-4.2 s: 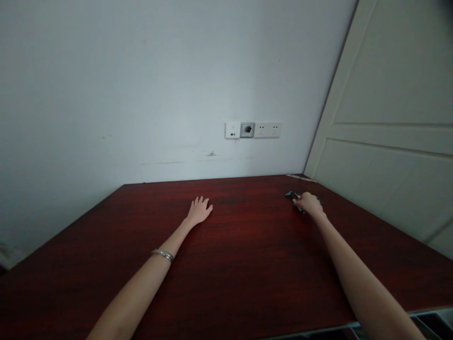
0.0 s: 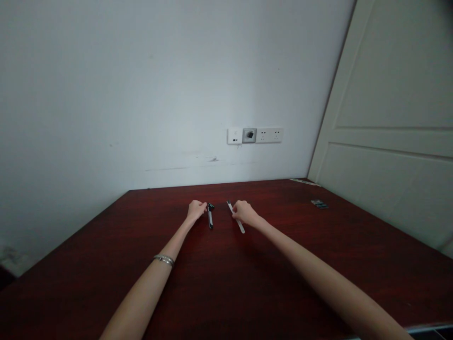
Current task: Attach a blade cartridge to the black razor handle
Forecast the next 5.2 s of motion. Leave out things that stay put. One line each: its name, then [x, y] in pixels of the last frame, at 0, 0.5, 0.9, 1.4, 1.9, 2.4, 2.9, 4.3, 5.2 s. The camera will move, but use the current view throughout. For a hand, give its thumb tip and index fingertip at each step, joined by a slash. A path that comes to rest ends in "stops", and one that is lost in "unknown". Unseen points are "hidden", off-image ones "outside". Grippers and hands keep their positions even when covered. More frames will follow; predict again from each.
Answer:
clear case of blade cartridges: [319, 204] [319, 204] [319, 204] [321, 202] [303, 195] [256, 194] [249, 198] [251, 205] [238, 210]
left hand: [205, 203]/[206, 211] [204, 204]/[206, 211] [202, 202]/[204, 209] [205, 201]/[206, 208] [223, 202]/[220, 204] [250, 212]/[242, 193] [251, 207]/[243, 194] [253, 217]/[247, 192] [207, 204]/[202, 210]
right hand: [236, 217]/[235, 216] [227, 219]/[229, 218] [283, 197]/[284, 193] [318, 205]/[325, 198] [297, 197]/[302, 189] [255, 199]/[258, 188] [248, 203]/[249, 193] [258, 213]/[250, 201] [243, 215]/[238, 206]

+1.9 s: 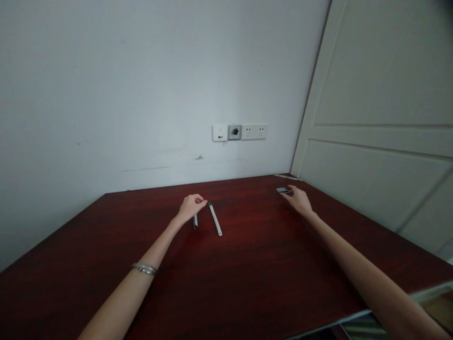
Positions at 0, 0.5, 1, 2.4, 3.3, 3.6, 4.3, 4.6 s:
clear case of blade cartridges: [285, 191] [238, 193] [231, 197] [234, 204] [224, 209] stops
left hand: [206, 202]/[204, 204] [234, 211]/[225, 191] [234, 206]/[227, 193] [236, 216]/[230, 190] [190, 205]/[185, 212] [196, 210]/[189, 217] stops
right hand: [279, 193]/[284, 185] [239, 198]/[242, 186] [231, 202]/[233, 192] [240, 212]/[233, 200] [228, 214]/[223, 205] [227, 214]/[225, 203] [212, 221]/[218, 223] [211, 221]/[216, 222]

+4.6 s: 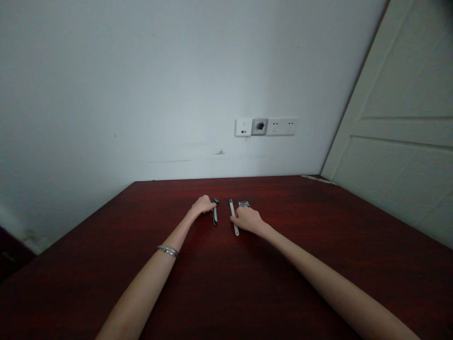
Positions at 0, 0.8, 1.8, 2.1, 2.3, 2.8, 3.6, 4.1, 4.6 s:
black and silver razor handle: [215, 214] [216, 214] [215, 215] [215, 215] [215, 216] [215, 216] [231, 203] [233, 206] [236, 203]
green and black blade cartridge: [217, 200] [217, 201] [217, 202] [217, 202] [217, 203] [217, 202] [236, 186] [239, 187] [240, 187]
left hand: [215, 205]/[211, 211] [217, 207]/[211, 212] [205, 202]/[198, 209] [214, 207]/[204, 214] [219, 210]/[208, 216] [218, 211]/[213, 215] [234, 199]/[228, 208] [238, 203]/[232, 210] [237, 210]/[231, 215]
right hand: [232, 217]/[237, 219] [252, 211]/[250, 196] [262, 204]/[257, 202] [261, 204]/[257, 202] [261, 204]/[257, 202] [261, 204]/[256, 202] [238, 196]/[236, 194] [237, 199]/[232, 196] [238, 197]/[237, 196]

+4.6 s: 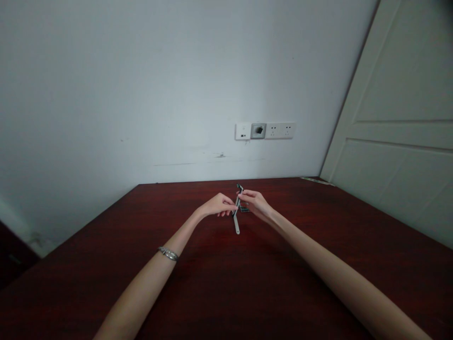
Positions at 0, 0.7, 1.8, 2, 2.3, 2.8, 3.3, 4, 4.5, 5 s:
black and silver razor handle: [237, 202] [241, 200] [237, 217] [237, 217] [237, 217] [237, 217] [247, 201] [247, 201] [238, 196] [237, 198]
green and black blade cartridge: [241, 187] [238, 182] [232, 197] [233, 197] [232, 199] [231, 198] hidden hidden [213, 209] [213, 209]
left hand: [238, 208]/[233, 214] [226, 189]/[229, 196] [224, 184]/[242, 188] [224, 185]/[243, 188] [224, 186]/[243, 189] [224, 186]/[242, 188] [213, 191]/[220, 196] [218, 192]/[222, 202] [232, 208]/[236, 206] [240, 209]/[244, 206]
right hand: [239, 196]/[238, 196] [237, 192]/[239, 194] [232, 199]/[233, 209] [232, 199]/[235, 209] [231, 198]/[234, 209] [231, 198]/[234, 209] [246, 184]/[244, 195] [245, 186]/[241, 196] [239, 190]/[238, 188] [237, 191]/[237, 190]

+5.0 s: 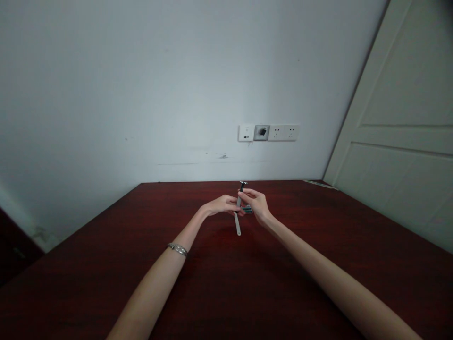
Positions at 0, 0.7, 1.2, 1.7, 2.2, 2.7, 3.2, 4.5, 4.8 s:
black and silver razor handle: [239, 199] [229, 193] stops
white toothbrush: [236, 221] [236, 221] [236, 216] [243, 193] [254, 172] [247, 177] [251, 178] stops
left hand: [242, 210]/[246, 208] [234, 200]/[236, 199] [234, 199]/[234, 199] [232, 200]/[233, 198] [231, 196]/[232, 193] stops
right hand: [239, 193]/[239, 192] [241, 200]/[238, 198] [235, 220]/[234, 212] [246, 198]/[240, 190] [267, 180]/[252, 171] [264, 184]/[246, 175] stops

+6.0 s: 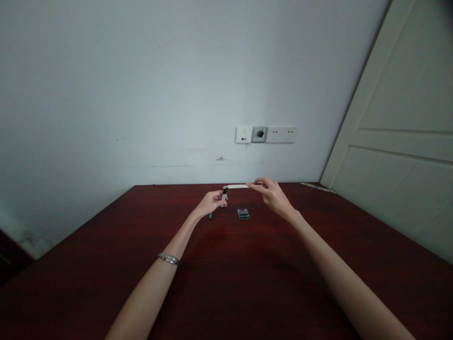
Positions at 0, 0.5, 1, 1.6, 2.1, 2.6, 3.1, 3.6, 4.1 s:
white toothbrush: [250, 186] [249, 186] [249, 185] [247, 181] [247, 183] [248, 184] [250, 186] [255, 178] [243, 201]
right hand: [265, 191]/[247, 183] [264, 191]/[246, 184] [265, 190]/[247, 182] [256, 186]/[245, 177] [257, 187]/[245, 179] [257, 188]/[245, 181] [258, 190]/[245, 182] [259, 189]/[253, 174] [242, 200]/[240, 203]

